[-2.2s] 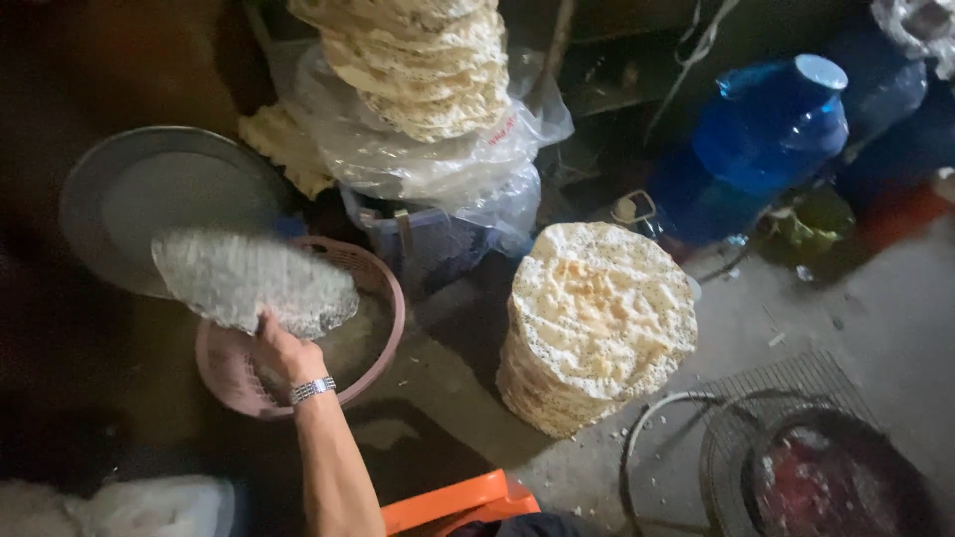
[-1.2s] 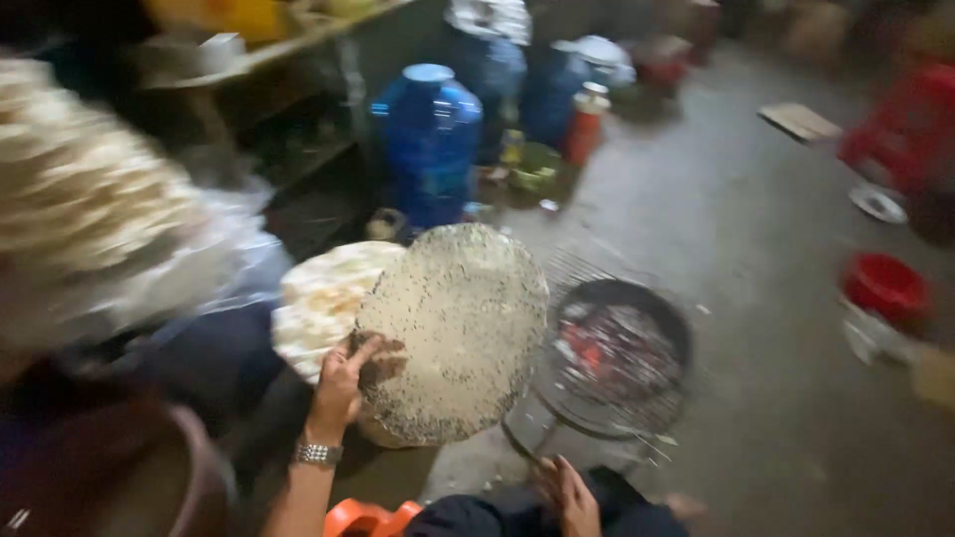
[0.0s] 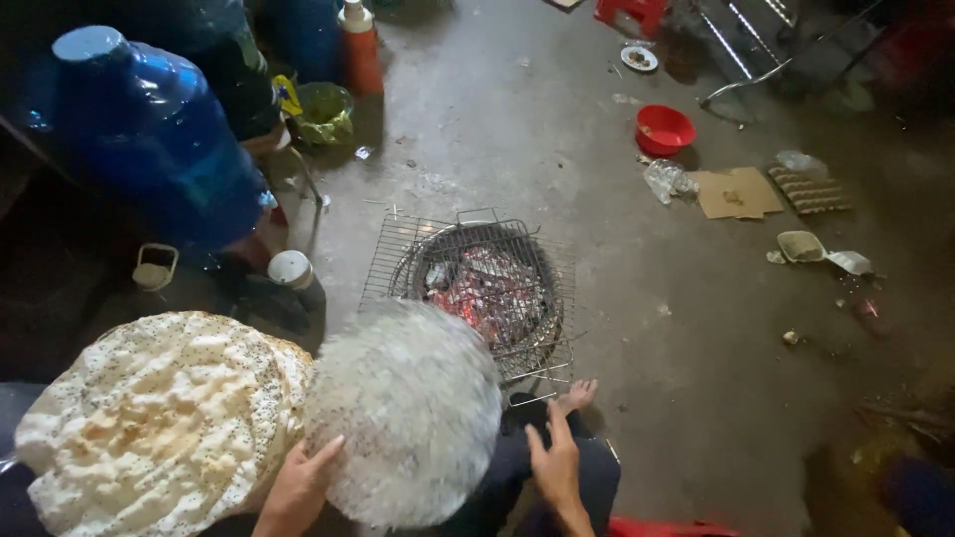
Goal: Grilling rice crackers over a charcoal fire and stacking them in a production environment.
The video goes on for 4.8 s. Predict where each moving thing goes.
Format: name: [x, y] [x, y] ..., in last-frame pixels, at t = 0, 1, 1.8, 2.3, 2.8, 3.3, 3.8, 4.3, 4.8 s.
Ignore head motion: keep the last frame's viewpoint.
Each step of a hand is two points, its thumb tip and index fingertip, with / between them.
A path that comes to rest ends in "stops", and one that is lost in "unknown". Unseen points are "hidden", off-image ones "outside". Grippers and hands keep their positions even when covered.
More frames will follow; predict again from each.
round sesame rice cracker: [403, 413] [439, 315] stops
left hand: [337, 461]/[344, 436] [414, 352]/[410, 339] [379, 416]/[390, 416] [367, 411]/[380, 408] [352, 444]/[361, 463] [383, 467]/[387, 463] [409, 471]/[400, 441] [419, 413]/[411, 376] [415, 413]/[410, 373]
right hand: [531, 433]/[544, 406] [519, 404]/[516, 386] [554, 502]/[551, 474] outside outside [564, 470]/[586, 456] [555, 474]/[583, 459] [541, 450]/[561, 423] [530, 437]/[542, 418]

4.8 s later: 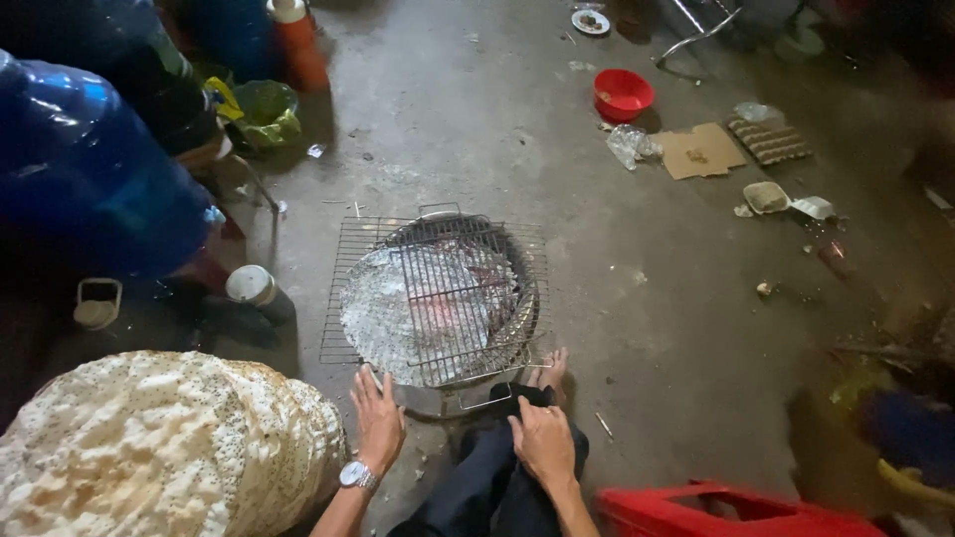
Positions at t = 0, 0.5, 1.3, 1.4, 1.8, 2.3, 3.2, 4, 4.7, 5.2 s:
left hand: [396, 410]/[385, 371] [388, 408]/[387, 365] [384, 409]/[386, 365] [383, 410]/[386, 364] [380, 410]/[384, 362] [381, 408]/[382, 362] [379, 403]/[382, 359] stops
right hand: [514, 420]/[524, 399] [517, 421]/[525, 403] [520, 424]/[531, 405] [520, 425]/[530, 406] [520, 425]/[530, 413] stops

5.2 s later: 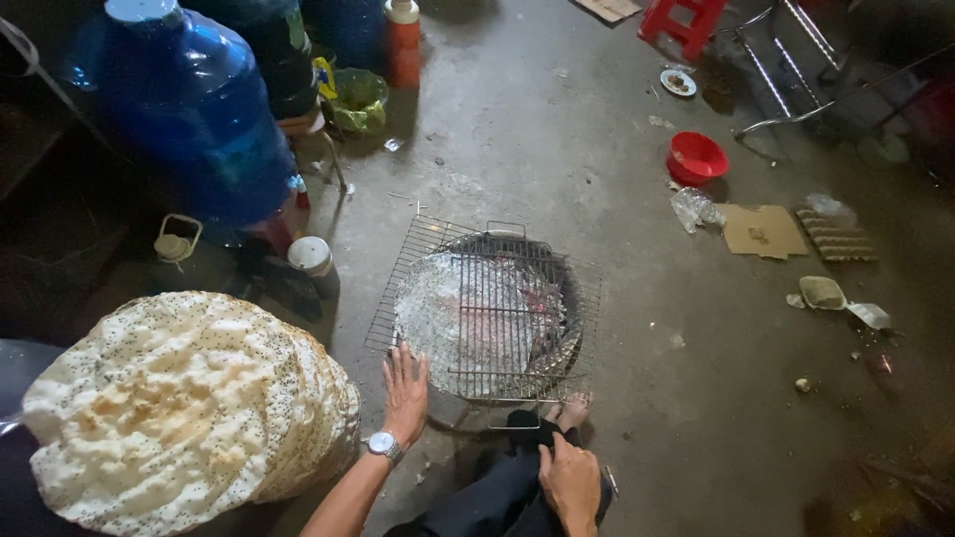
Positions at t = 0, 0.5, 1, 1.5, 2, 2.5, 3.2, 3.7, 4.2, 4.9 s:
round sesame rice cracker: [463, 324] [463, 324] [463, 324] [461, 324] [460, 326] [465, 324] [465, 325] [485, 300] [503, 344] [481, 336]
small wire grill rack with handles: [519, 324] [519, 324] [519, 324] [519, 324] [519, 324] [519, 324] [520, 320] [531, 265] [540, 252] [518, 330]
left hand: [409, 391]/[424, 351] [411, 391]/[423, 352] [411, 391]/[424, 351] [422, 378]/[439, 353] [437, 373]/[441, 351] [439, 374]/[446, 352] [444, 372]/[452, 352] [479, 335]/[476, 334] [444, 358]/[447, 354] [435, 395]/[419, 371]
right hand: [546, 451]/[557, 439] [544, 451]/[556, 436] [545, 451]/[556, 437] [543, 452]/[555, 437] [512, 457]/[522, 428] [491, 447]/[496, 419] [509, 414]/[514, 391] [555, 322]/[558, 292] [568, 287]/[568, 251] [496, 434]/[509, 400]

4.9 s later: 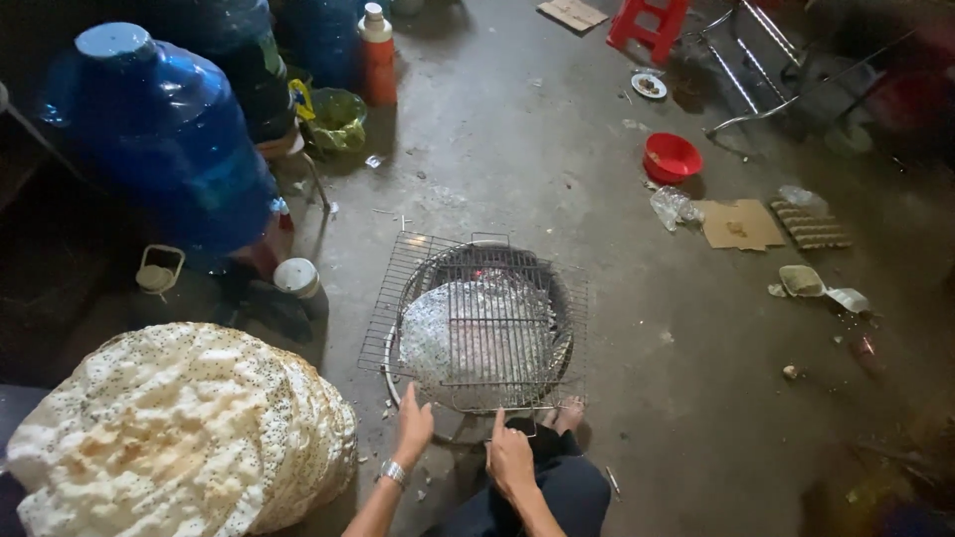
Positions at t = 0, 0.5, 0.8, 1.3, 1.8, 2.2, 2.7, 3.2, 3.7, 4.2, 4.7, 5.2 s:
small wire grill rack with handles: [507, 337] [510, 337] [510, 336] [510, 339] [511, 341] [510, 341] [509, 341] [510, 340] [508, 340] [506, 326] [513, 264] [516, 252]
left hand: [427, 407]/[410, 383] [410, 424]/[427, 378] [425, 403]/[436, 366] [427, 399]/[438, 362] [428, 399]/[440, 361] [428, 397]/[439, 361] [426, 397]/[439, 360] [429, 397]/[440, 360] [427, 397]/[438, 360] [448, 403]/[454, 364] [492, 342]/[487, 326] [443, 372]/[451, 374]
right hand: [489, 444]/[502, 408] [491, 445]/[502, 410] [492, 445]/[503, 411] [492, 448]/[503, 413] [491, 449]/[503, 415] [491, 450]/[502, 416] [489, 450]/[502, 416] [489, 449]/[502, 415] [488, 450]/[501, 415] [494, 436]/[503, 396] [536, 294]/[541, 251] [552, 279]/[559, 237]

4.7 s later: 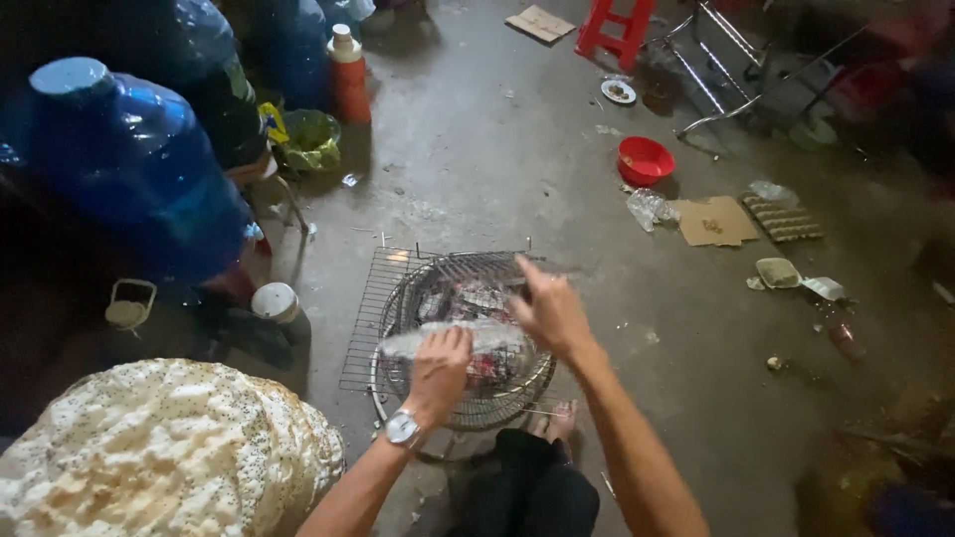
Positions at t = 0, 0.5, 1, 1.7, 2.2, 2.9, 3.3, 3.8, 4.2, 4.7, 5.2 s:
round sesame rice cracker: [452, 340] [463, 346] [463, 358] [468, 358] [466, 359] [466, 359] [464, 337] [493, 356] [471, 365] stops
small wire grill rack with handles: [489, 272] [493, 259] [492, 338] [496, 340] [496, 341] [494, 339] [493, 289] [496, 256] [505, 327] stops
left hand: [472, 351]/[466, 336] [429, 385]/[438, 387] [424, 399]/[439, 404] [422, 419]/[410, 397] [421, 417]/[421, 384] [426, 414]/[425, 379] [460, 369]/[463, 367] [459, 361]/[458, 363] [430, 370]/[423, 378] [418, 432]/[416, 398] [431, 425]/[440, 388]
right hand: [511, 301]/[512, 257] [525, 284]/[529, 242] [479, 451]/[488, 413] [489, 450]/[494, 414] [489, 450]/[492, 415] [484, 452]/[493, 415] [532, 355]/[536, 315] [549, 280]/[548, 235] [514, 442]/[520, 401] [512, 441]/[514, 407] [513, 441]/[513, 407]

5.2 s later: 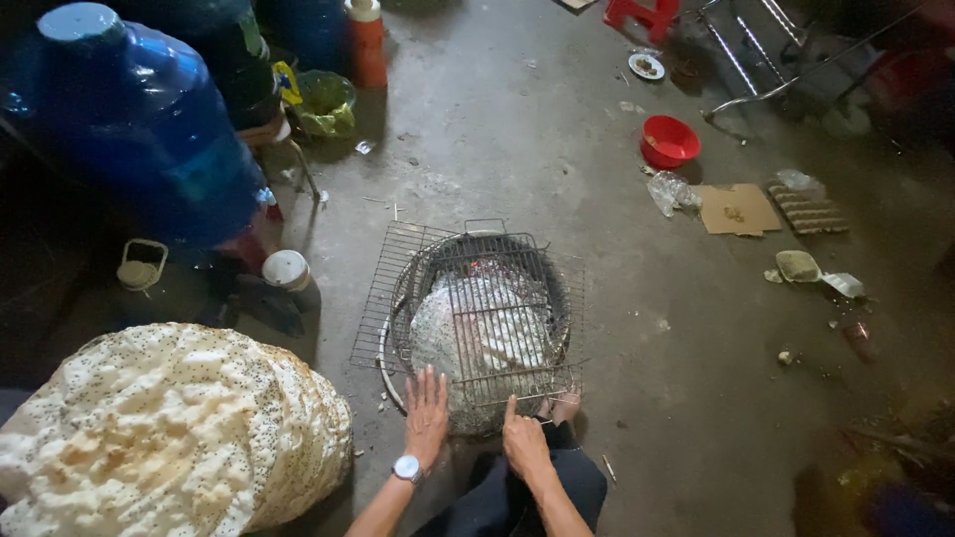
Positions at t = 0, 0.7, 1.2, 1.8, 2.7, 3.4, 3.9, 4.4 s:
round sesame rice cracker: [479, 354] [479, 354] [479, 354] [474, 336] [474, 331] [462, 330] [469, 333] [470, 332]
small wire grill rack with handles: [512, 318] [510, 316] [509, 317] [509, 285] [519, 217] [500, 310] stops
left hand: [431, 407]/[442, 371] [443, 406]/[445, 372] [440, 408]/[446, 372] [479, 419]/[495, 389] [405, 333]/[412, 343] [426, 386]/[432, 372] [423, 380]/[430, 395] [420, 383]/[407, 379]
right hand: [512, 428]/[514, 394] [511, 427]/[513, 395] [510, 429]/[512, 395] [532, 387]/[533, 343] [560, 211]/[565, 169] [479, 422]/[493, 386] stops

